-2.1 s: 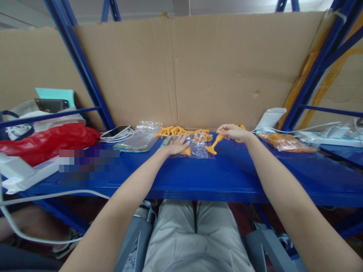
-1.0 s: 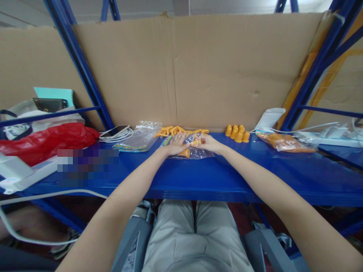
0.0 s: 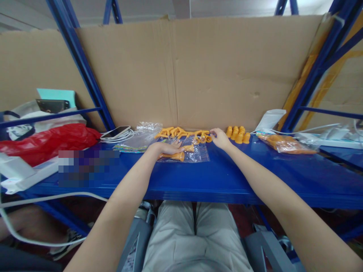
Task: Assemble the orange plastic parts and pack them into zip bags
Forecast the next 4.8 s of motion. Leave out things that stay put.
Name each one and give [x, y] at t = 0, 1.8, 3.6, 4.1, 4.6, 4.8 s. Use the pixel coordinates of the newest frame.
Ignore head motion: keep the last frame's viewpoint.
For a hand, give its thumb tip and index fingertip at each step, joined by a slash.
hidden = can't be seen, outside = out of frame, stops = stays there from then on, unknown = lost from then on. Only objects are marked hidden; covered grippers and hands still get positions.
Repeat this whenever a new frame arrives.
clear zip bag with printed header: [186, 153] [186, 151] [195, 149] stops
orange T-shaped plastic part: [187, 149] [187, 149] [196, 149] [197, 149] [195, 143] [195, 145]
orange T-shaped plastic part: [176, 156] [177, 155] [189, 153] stops
left hand: [186, 149]/[183, 142] [186, 147]/[182, 141] [183, 134]/[181, 124] unknown
right hand: [210, 134]/[206, 132] [209, 138]/[205, 138] [200, 141]/[210, 144] [200, 142]/[205, 142] [202, 147]/[206, 147] [200, 147]/[205, 147]

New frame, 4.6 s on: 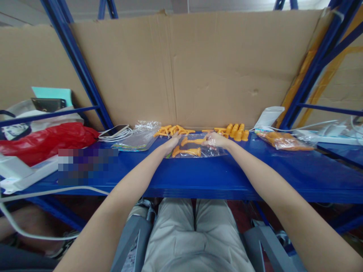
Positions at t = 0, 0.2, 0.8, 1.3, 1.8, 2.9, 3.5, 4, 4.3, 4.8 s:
orange T-shaped plastic part: hidden hidden [223, 135] [223, 135] [223, 135] [222, 136] [220, 136] [219, 133] [223, 129] [225, 125]
left hand: [182, 134]/[181, 129] [182, 134]/[179, 129] [181, 129]/[183, 129] [181, 131]/[186, 132] [188, 137]/[188, 133] [189, 145]/[187, 138] stops
right hand: [201, 145]/[205, 145] [199, 145]/[204, 145] [198, 145]/[202, 143] [199, 142]/[201, 143] [199, 142]/[198, 140] [220, 138]/[220, 132] [224, 139]/[217, 135] [220, 137]/[216, 133] [220, 131]/[220, 126] [220, 127]/[222, 122]

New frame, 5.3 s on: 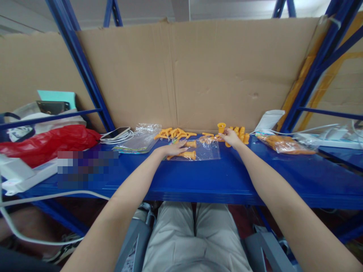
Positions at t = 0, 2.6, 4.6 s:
orange T-shaped plastic part: [222, 129] [221, 145] [217, 144]
right hand: [217, 134]/[218, 132] [232, 143]/[230, 134] [220, 141]/[217, 141]

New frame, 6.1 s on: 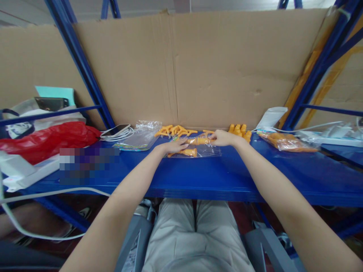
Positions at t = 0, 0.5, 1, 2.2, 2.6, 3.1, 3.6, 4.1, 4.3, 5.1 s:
right hand: [212, 143]/[215, 146] [211, 139]/[209, 144] [209, 140]/[207, 142] [207, 140]/[208, 142] [206, 142]/[205, 144] [200, 142]/[199, 141] [206, 142]/[201, 139] [200, 140]/[201, 146] [202, 142]/[205, 147] [198, 147]/[193, 146]

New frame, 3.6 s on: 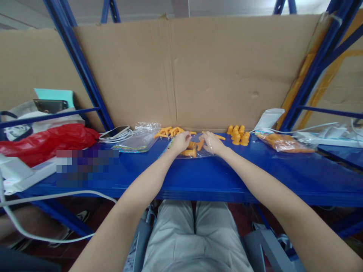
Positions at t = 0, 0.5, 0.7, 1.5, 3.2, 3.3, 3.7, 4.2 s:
orange T-shaped plastic part: [219, 137] [219, 137] [219, 137] [219, 137] [219, 135] [216, 141] [206, 144] [201, 147]
left hand: [189, 137]/[191, 139] [191, 138]/[192, 140] [191, 139]/[194, 141] [190, 137]/[193, 138] [193, 142]/[193, 145] [192, 141]/[192, 145] [184, 137]/[182, 136] [184, 136]/[182, 137]
right hand: [205, 144]/[200, 140] [199, 142]/[200, 147] [201, 144]/[204, 149] [197, 149]/[192, 147] [225, 137]/[225, 137] [223, 142]/[223, 142] [210, 147]/[211, 146] [205, 150]/[208, 150]

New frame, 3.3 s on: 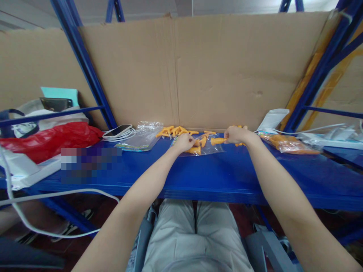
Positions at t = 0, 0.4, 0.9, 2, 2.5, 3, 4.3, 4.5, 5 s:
orange T-shaped plastic part: [193, 150] [191, 151] [191, 151] [189, 151] [189, 151] [188, 150] stops
orange T-shaped plastic part: [219, 141] [208, 144] [204, 147] [195, 143] [195, 143] [194, 143] [189, 141] stops
left hand: [194, 141]/[194, 144] [186, 137]/[184, 135] [186, 136]/[184, 136] [180, 130]/[180, 133] [182, 132]/[182, 134] [182, 141]/[183, 135] [180, 140]/[179, 135] stops
right hand: [226, 142]/[226, 142] [212, 146]/[213, 146] [207, 149]/[210, 149] [205, 147]/[207, 149] [205, 150]/[202, 145] [220, 135]/[216, 136] [208, 141]/[202, 133] [208, 142]/[204, 132] [212, 142]/[204, 138]

